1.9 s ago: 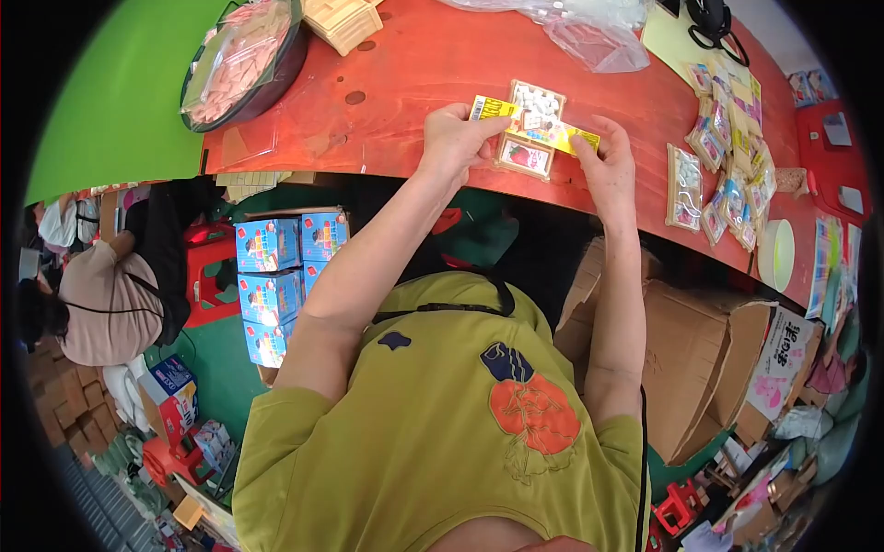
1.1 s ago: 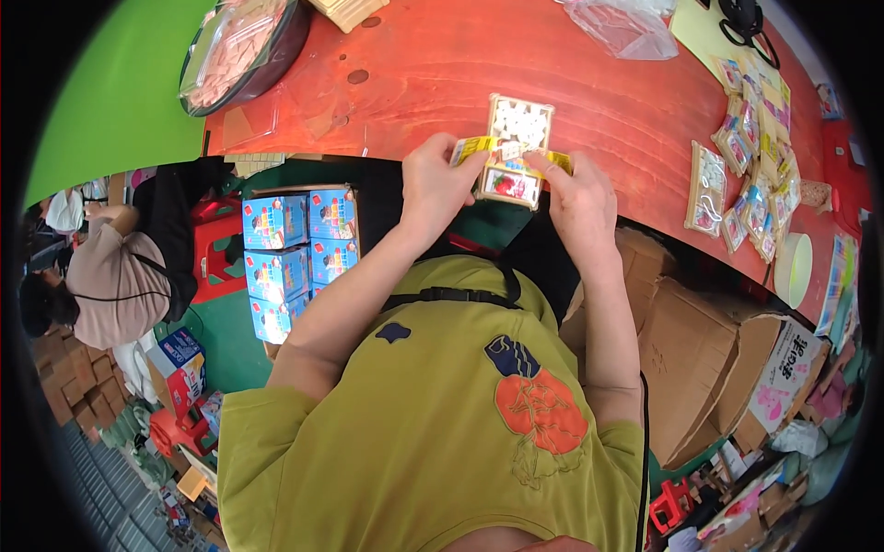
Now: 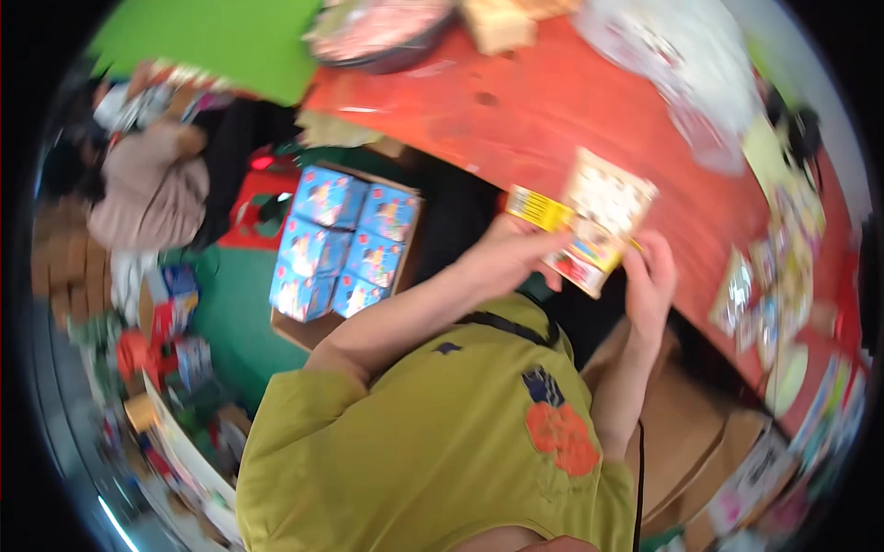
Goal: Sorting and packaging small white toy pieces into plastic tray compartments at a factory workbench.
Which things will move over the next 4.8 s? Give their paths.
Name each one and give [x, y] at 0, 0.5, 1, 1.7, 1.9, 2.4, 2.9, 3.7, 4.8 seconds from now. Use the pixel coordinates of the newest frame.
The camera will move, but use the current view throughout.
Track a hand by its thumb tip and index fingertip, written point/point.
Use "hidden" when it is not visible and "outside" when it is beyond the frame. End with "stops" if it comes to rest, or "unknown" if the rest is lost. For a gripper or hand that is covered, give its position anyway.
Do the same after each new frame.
wrapped beige tray of white pieces: [599, 221] [598, 257] [627, 275] [628, 228] [625, 225] [647, 213] [636, 225] [619, 208] [586, 254]
yellow label strip: [573, 230] [560, 259] [594, 266] [590, 229] [590, 226] [610, 195] [599, 224] [586, 212] [559, 257]
left hand: [566, 236]/[577, 227] [565, 270]/[581, 262] [591, 284]/[600, 276] [594, 244]/[599, 232] [594, 243]/[601, 231] [606, 215]/[555, 207] [594, 233]/[592, 198] [577, 231]/[574, 196] [544, 269]/[548, 241]
right hand: [623, 247]/[626, 233] [607, 278]/[604, 272] [624, 288]/[637, 255] [634, 265]/[626, 243] [637, 254]/[633, 225] [642, 241]/[648, 216] [634, 253]/[652, 224] [627, 236]/[637, 201] [590, 282]/[597, 249]

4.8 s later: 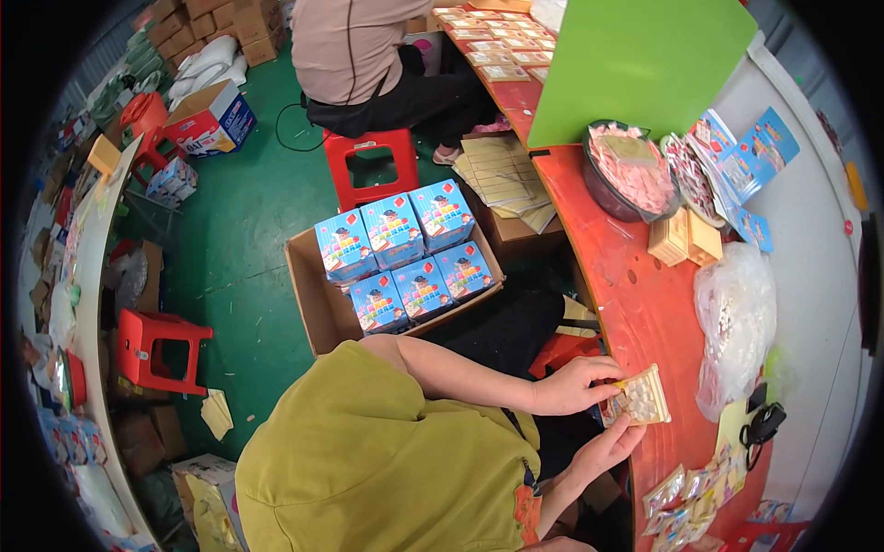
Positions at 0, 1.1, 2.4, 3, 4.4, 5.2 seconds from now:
wrapped beige tray of white pieces: [638, 399] [653, 425] [651, 433] [647, 436] [645, 432] [652, 421]
yellow label strip: [620, 392] [639, 413] [636, 420] [633, 423] [629, 421] [635, 412]
left hand: [613, 393]/[625, 378] [630, 406]/[643, 401] [626, 416]/[644, 408] [623, 416]/[642, 410] [620, 420]/[635, 412] [620, 417]/[633, 410]
right hand: [627, 417]/[638, 402] [628, 442]/[639, 432] [623, 451]/[641, 441] [620, 450]/[635, 440] [619, 452]/[630, 446] unknown

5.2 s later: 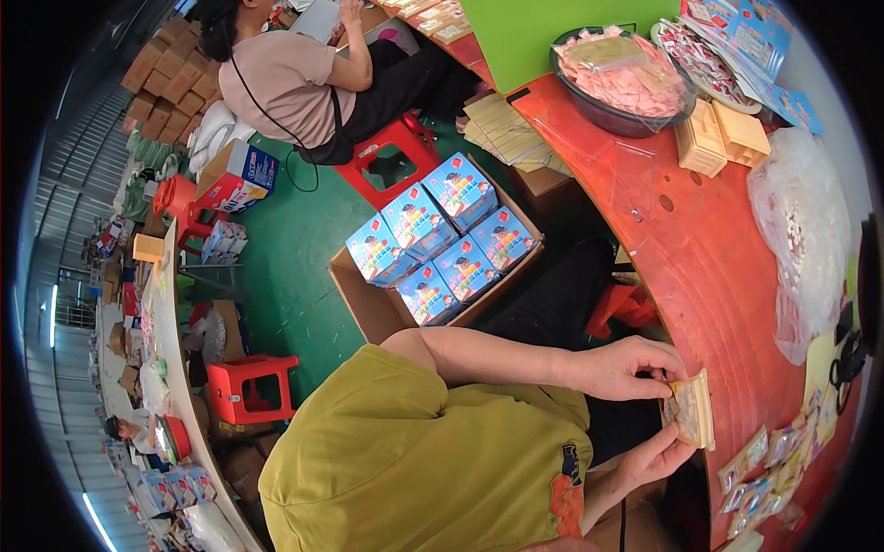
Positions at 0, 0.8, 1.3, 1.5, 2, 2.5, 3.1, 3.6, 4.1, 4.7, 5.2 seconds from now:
wrapped beige tray of white pieces: [691, 410] [635, 426] [614, 446] [608, 446] [599, 428] [712, 365] [802, 472] [783, 497] stops
yellow label strip: [670, 397] [675, 405] [651, 428] [642, 435] [645, 431] [713, 382] [794, 471] [779, 502] hidden hidden hidden
wrapped beige tray of white pieces: [743, 461] [743, 461] [743, 461] [743, 461] [743, 461] [743, 461] [743, 461] [748, 454] [738, 380] [722, 334] [722, 334]
left hand: [664, 395]/[681, 384] [633, 405]/[660, 387] [611, 419]/[634, 407] [605, 423]/[629, 413] [606, 418]/[633, 421] [701, 379]/[717, 344] unknown

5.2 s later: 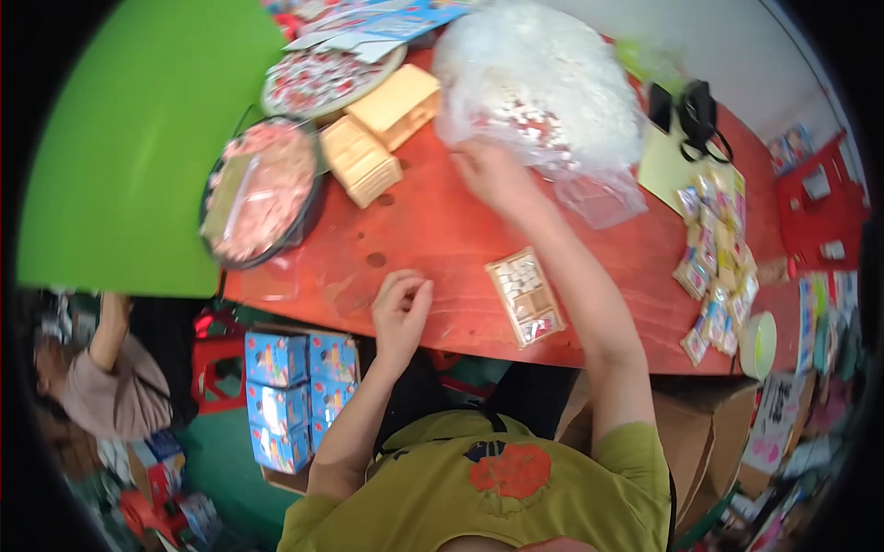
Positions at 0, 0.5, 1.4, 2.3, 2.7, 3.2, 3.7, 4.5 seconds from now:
left hand: [424, 288]/[425, 287] [429, 304]/[429, 303] [433, 300]/[432, 299] [417, 291]/[416, 293] [419, 289]/[417, 292] [418, 292]/[417, 295] [425, 288]/[422, 290] [660, 162]/[658, 171]
right hand: [458, 159]/[461, 155] [646, 152]/[651, 150] [642, 181]/[642, 182] [632, 184]/[637, 184] [636, 177]/[638, 175] [632, 174]/[631, 175] [652, 168]/[651, 169] [660, 178]/[658, 178]

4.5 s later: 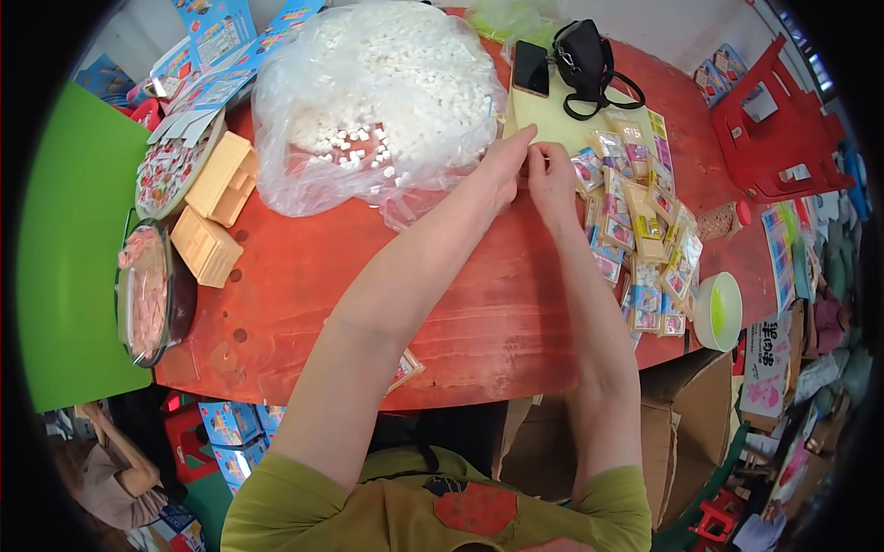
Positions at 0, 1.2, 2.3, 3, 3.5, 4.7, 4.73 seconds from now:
multicolored sticker sheet with yellow backing: [569, 121] [524, 131] [353, 224] [547, 213] [541, 333] [314, 492] [313, 492]
left hand: [530, 130]/[535, 140] [437, 117]/[447, 121] [295, 262]/[325, 253] [290, 275]/[269, 175] [368, 331]/[400, 284] [224, 486]/[189, 457] [223, 483]/[191, 457]
right hand: [532, 149]/[533, 149] [550, 209]/[564, 176] [415, 279]/[395, 246] [740, 269]/[722, 229] [728, 282]/[709, 232] [535, 455]/[526, 420] [536, 455]/[525, 428]

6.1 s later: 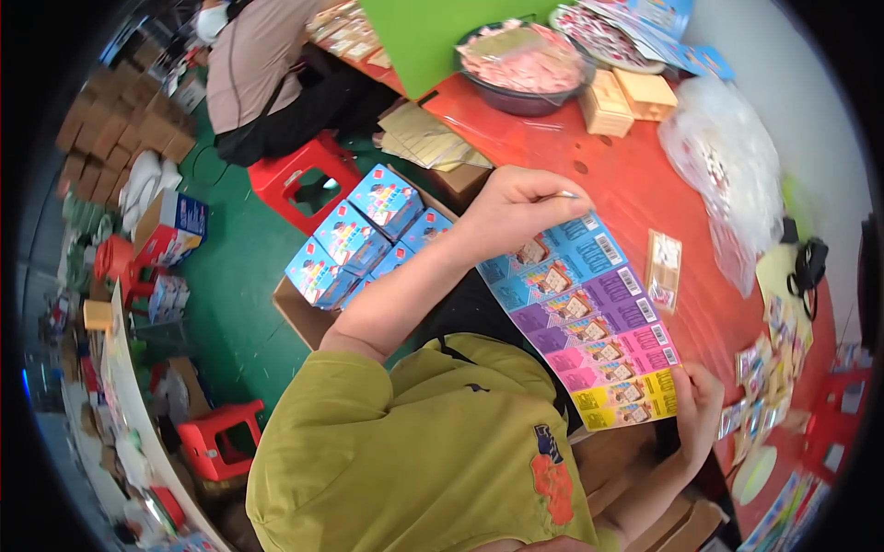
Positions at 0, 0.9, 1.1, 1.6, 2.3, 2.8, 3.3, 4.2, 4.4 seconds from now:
multicolored sticker sheet with yellow backing: [587, 320] [622, 348] [653, 376] [710, 377] [741, 256] [743, 268] [743, 267] [745, 255] [746, 254]
blue label strip: [532, 248] [557, 313] [571, 359] [626, 398] [720, 309] [719, 318] [721, 313] [736, 302] [784, 353]
left hand: [573, 205]/[580, 206] [579, 256]/[580, 260] [572, 325]/[570, 317] [655, 376]/[648, 370] [723, 275]/[726, 292] [707, 290]/[713, 291] [705, 293]/[709, 289] [696, 287]/[701, 273] [695, 280]/[696, 265]
right hand: [677, 372]/[676, 374] [744, 377]/[740, 366] [776, 371]/[776, 358] [822, 310]/[825, 292] [733, 316]/[734, 309] [703, 306]/[707, 299] [702, 299]/[708, 299] [740, 313]/[738, 311] [800, 385]/[800, 374]

